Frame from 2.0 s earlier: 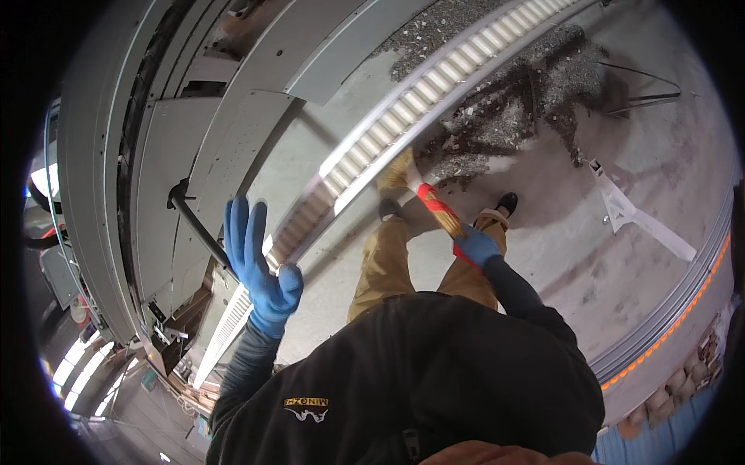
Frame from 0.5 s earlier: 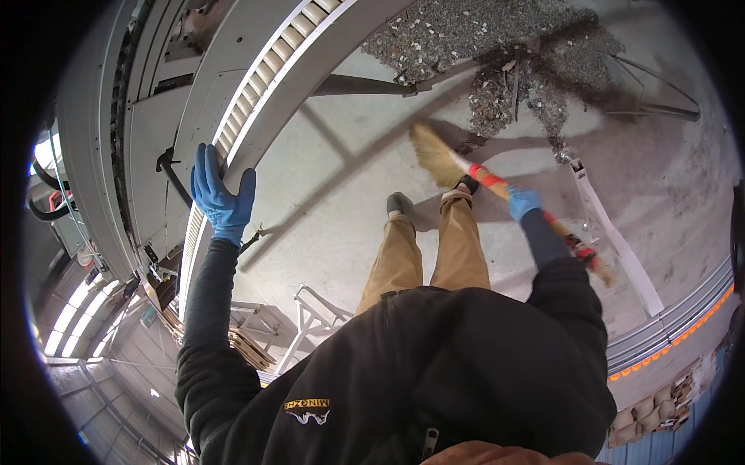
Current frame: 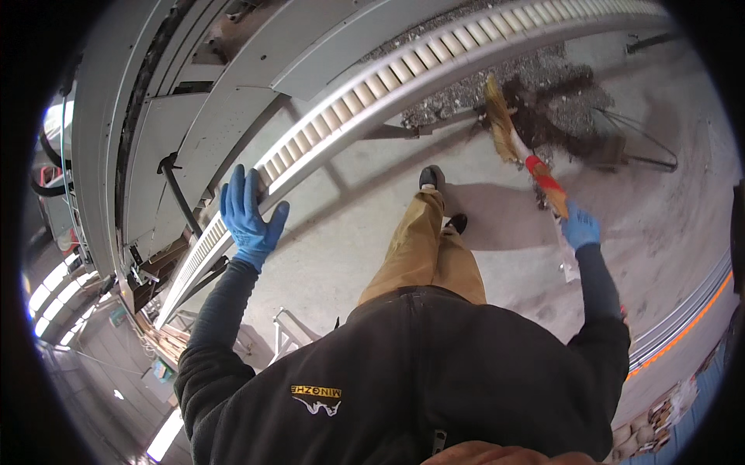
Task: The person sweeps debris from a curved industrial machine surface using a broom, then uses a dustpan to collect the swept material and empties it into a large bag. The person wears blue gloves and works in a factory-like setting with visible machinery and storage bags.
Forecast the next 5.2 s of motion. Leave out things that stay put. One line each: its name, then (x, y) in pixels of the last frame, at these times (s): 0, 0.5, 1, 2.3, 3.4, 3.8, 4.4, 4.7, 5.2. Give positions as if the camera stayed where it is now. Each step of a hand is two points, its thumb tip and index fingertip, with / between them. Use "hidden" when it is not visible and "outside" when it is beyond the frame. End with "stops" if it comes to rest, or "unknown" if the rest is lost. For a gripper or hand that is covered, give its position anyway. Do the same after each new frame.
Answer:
straw broom with red tape: (547, 186) (422, 107) (425, 88) (422, 104) (402, 99) (402, 104) (517, 98) (476, 111) (486, 118)
left hand: (284, 202)/(252, 171) (265, 185)/(245, 156) (267, 178)/(260, 163) (268, 177)/(259, 161) (266, 178)/(258, 164) (266, 177)/(259, 166) (267, 182)/(262, 166) (264, 181)/(260, 164) (264, 179)/(259, 159)
right hand: (564, 219)/(570, 201) (449, 132)/(447, 123) (440, 96)/(441, 93) (438, 112)/(441, 110) (430, 114)/(425, 106) (416, 116)/(418, 117) (524, 150)/(524, 145) (496, 152)/(496, 146) (523, 162)/(523, 151)

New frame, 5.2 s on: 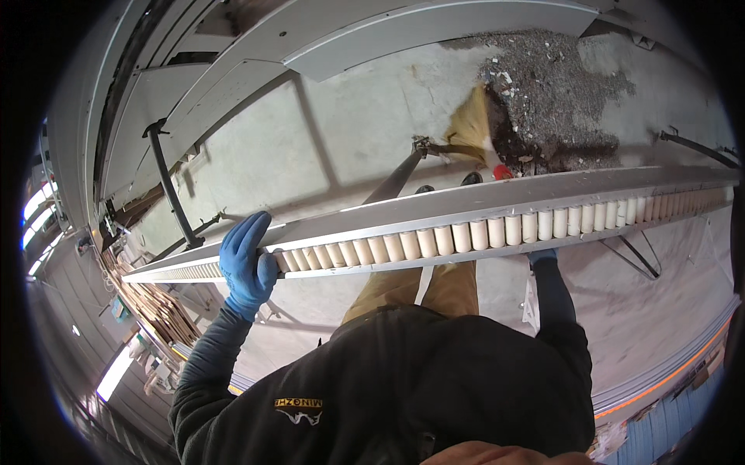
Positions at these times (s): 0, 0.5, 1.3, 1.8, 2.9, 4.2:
straw broom with red tape: (503, 173) (471, 151) (523, 243) (532, 239) (583, 297) (633, 312)
long-handled metal dustpan: (629, 250) (629, 250) (629, 250) (629, 250) (629, 250) (671, 279)
left hand: (269, 252)/(263, 218) (267, 253)/(262, 219) (265, 247)/(261, 219) (251, 238)/(255, 214) (566, 279)/(563, 265) (654, 266)/(643, 253)
right hand: (522, 230)/(526, 219) (485, 204)/(487, 194) (531, 279)/(536, 265) (536, 261)/(540, 248) (566, 344)/(572, 321) (628, 316)/(628, 311)

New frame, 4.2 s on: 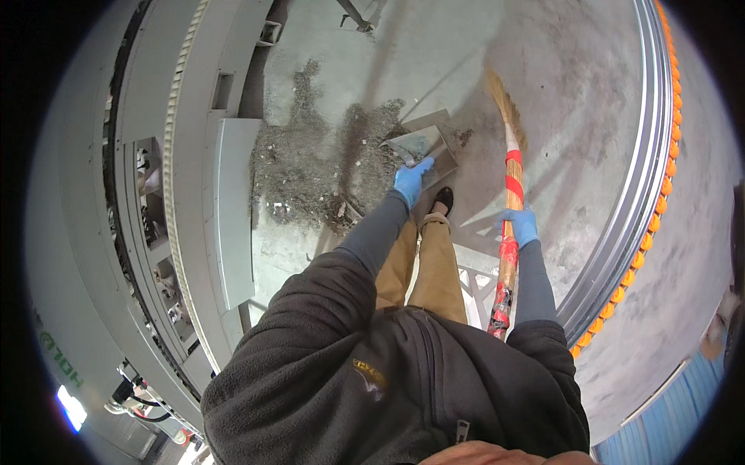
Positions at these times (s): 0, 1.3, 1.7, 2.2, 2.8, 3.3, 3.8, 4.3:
straw broom with red tape: (513, 195) (412, 122) (384, 115) (328, 109) (336, 72) (339, 105) (348, 123) (328, 150)
long-handled metal dustpan: (421, 151) (283, 214) (327, 202) (342, 206) (356, 191) (393, 179) (361, 183) (331, 189)
left hand: (428, 157)/(419, 161) (278, 241)/(281, 255) (327, 245)/(330, 260) (359, 237)/(362, 249) (396, 207)/(401, 217) (431, 187)/(437, 196) (392, 214)/(396, 220) (325, 196)/(326, 222)
right hand: (504, 213)/(510, 201) (420, 133)/(424, 139) (380, 124)/(382, 126) (342, 109)/(349, 109) (323, 82)/(326, 80) (338, 115)/(341, 113) (356, 128)/(358, 126) (341, 143)/(346, 140)

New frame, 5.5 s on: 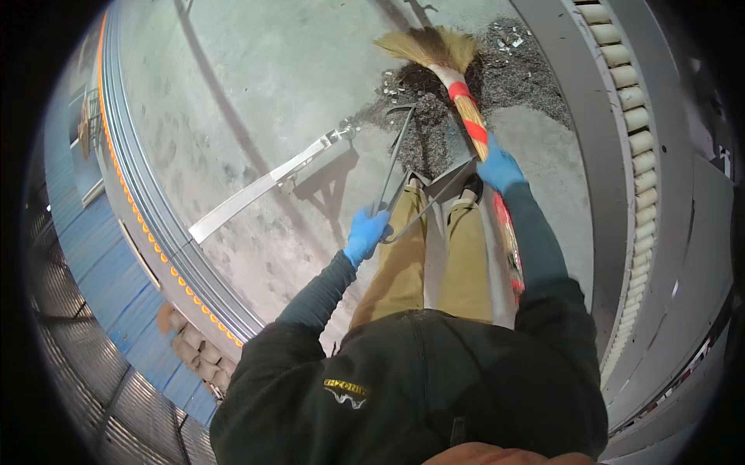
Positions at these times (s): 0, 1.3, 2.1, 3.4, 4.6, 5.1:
straw broom with red tape: (475, 130) (534, 88) (525, 122) (454, 195) (532, 118) (505, 136)
long-handled metal dustpan: (428, 157) (396, 177) (399, 195) (423, 166) (425, 148) (415, 155)
left hand: (386, 212)/(385, 208) (361, 220)/(361, 217) (366, 249)/(368, 243) (401, 204)/(404, 199) (397, 209)/(398, 202) (395, 180)/(395, 184)
right hand: (483, 163)/(491, 136) (532, 107)/(542, 91) (523, 151)/(535, 133) (463, 236)/(463, 234) (531, 163)/(540, 134) (503, 169)/(513, 146)

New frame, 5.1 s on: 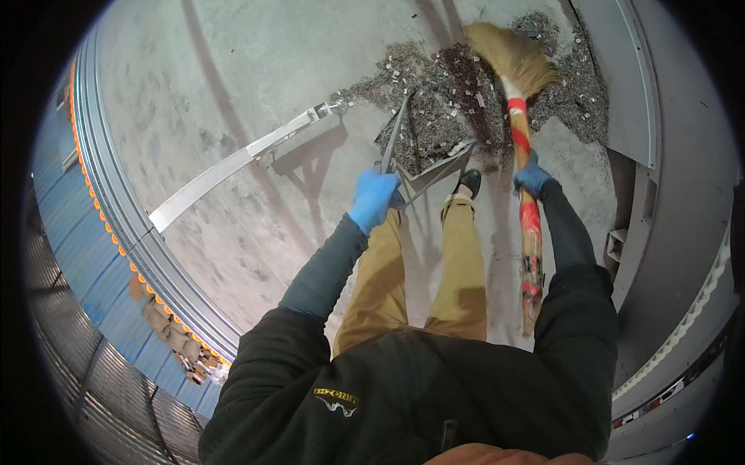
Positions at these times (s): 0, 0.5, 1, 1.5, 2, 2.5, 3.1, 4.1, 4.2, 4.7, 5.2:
straw broom with red tape: (520, 142) (463, 199) (446, 244) (465, 279) (476, 261) (517, 237) (520, 275) (574, 257) stops
long-handled metal dustpan: (424, 151) (416, 149) (401, 158) (409, 158) (408, 150) (408, 159) (377, 175) (430, 244) (429, 273) (461, 375) (523, 439)
left hand: (396, 178)/(395, 183) (391, 212)/(392, 201) (340, 240)/(339, 228) (338, 240)/(346, 225) (342, 245)/(350, 229) (351, 239)/(360, 226) (309, 240)/(323, 222) (270, 297)/(288, 279) (263, 309)/(283, 293) (316, 385)/(333, 360) (518, 462)/(516, 447)
right hand: (513, 178)/(527, 153) (468, 246)/(466, 247) (455, 307)/(454, 272) (457, 349)/(455, 347) (461, 329)/(472, 301) (502, 267)/(510, 247) (540, 254)/(534, 238) (525, 264)/(514, 250) (495, 273)/(490, 260) (443, 347)/(441, 336) (438, 391)/(433, 381)

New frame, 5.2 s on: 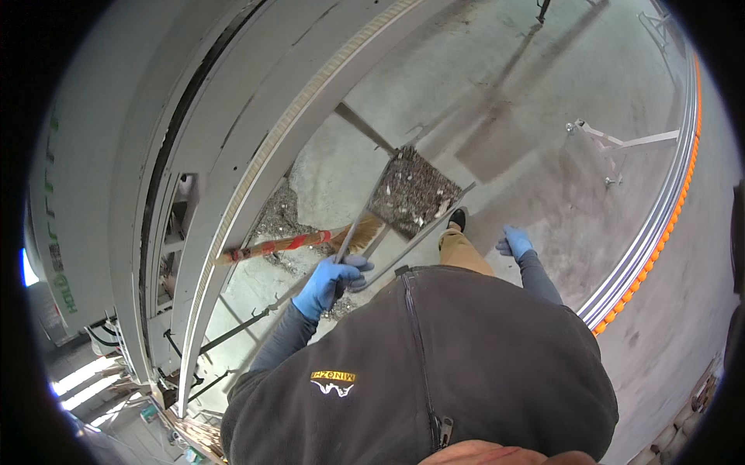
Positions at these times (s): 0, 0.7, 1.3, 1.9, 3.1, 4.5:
long-handled metal dustpan: (410, 195) outside hidden hidden hidden hidden
left hand: (351, 271)/(362, 260) outside/(555, 1) outside unknown
right hand: (502, 225)/(501, 227) (596, 94)/(592, 100) (632, 51)/(629, 53) (650, 45)/(645, 48) unknown

